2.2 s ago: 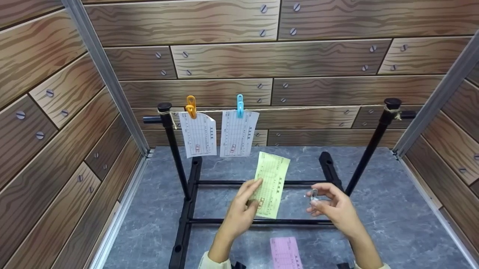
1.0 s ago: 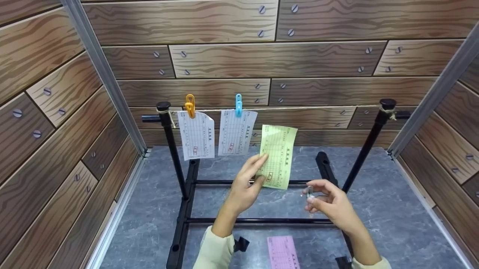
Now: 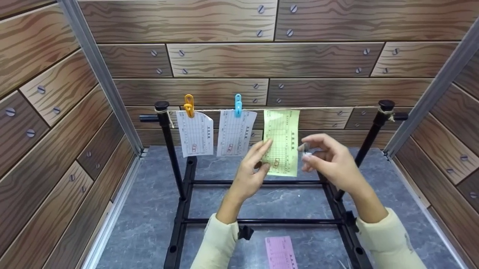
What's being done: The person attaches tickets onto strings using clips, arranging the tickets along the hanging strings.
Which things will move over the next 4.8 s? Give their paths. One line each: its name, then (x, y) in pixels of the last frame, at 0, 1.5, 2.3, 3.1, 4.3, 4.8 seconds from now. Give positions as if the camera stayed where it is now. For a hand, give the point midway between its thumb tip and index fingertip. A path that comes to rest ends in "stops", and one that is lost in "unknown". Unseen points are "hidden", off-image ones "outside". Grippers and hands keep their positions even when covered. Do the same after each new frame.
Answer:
gray plastic clip: (306, 151) (303, 107) (290, 102) (284, 103) (279, 109) (279, 103)
right hand: (308, 154) (306, 109) (296, 105) (289, 104) (283, 109) (282, 103)

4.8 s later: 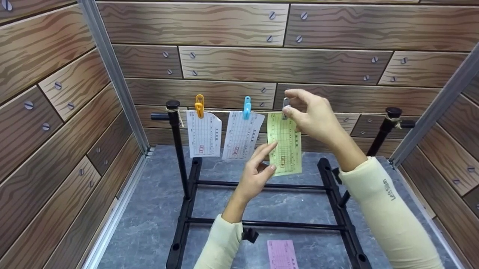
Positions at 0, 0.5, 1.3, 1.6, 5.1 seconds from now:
pink paper ticket: (282, 255) (282, 255) (282, 255) (282, 255) (270, 243)
left hand: (282, 157) (279, 178) (268, 238) (274, 245) (269, 235)
right hand: (290, 107) (322, 109) (331, 227) (334, 254) unknown

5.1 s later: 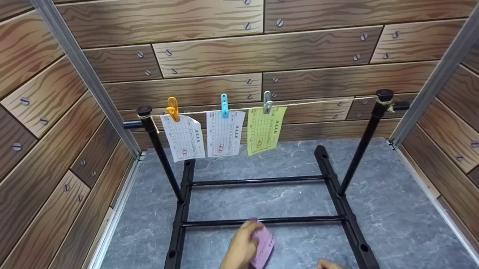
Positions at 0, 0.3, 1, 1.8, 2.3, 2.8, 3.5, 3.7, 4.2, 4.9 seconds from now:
pink paper ticket: (263, 247) (272, 219) (288, 181) (300, 158) (306, 141) (308, 139) (312, 139) (313, 138) (312, 138) (309, 138)
gray plastic clip: hidden hidden hidden (352, 177) (359, 147) (353, 136) (338, 110) (334, 103) (319, 99) (310, 99)
left hand: (266, 233) (273, 214) (284, 183) (298, 160) (301, 146) (303, 143) stops

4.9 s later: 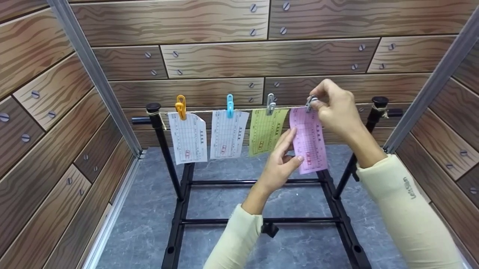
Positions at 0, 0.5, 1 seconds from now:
left hand: (304, 145) (305, 145) (294, 147)
right hand: (316, 104) (312, 102) (335, 106)

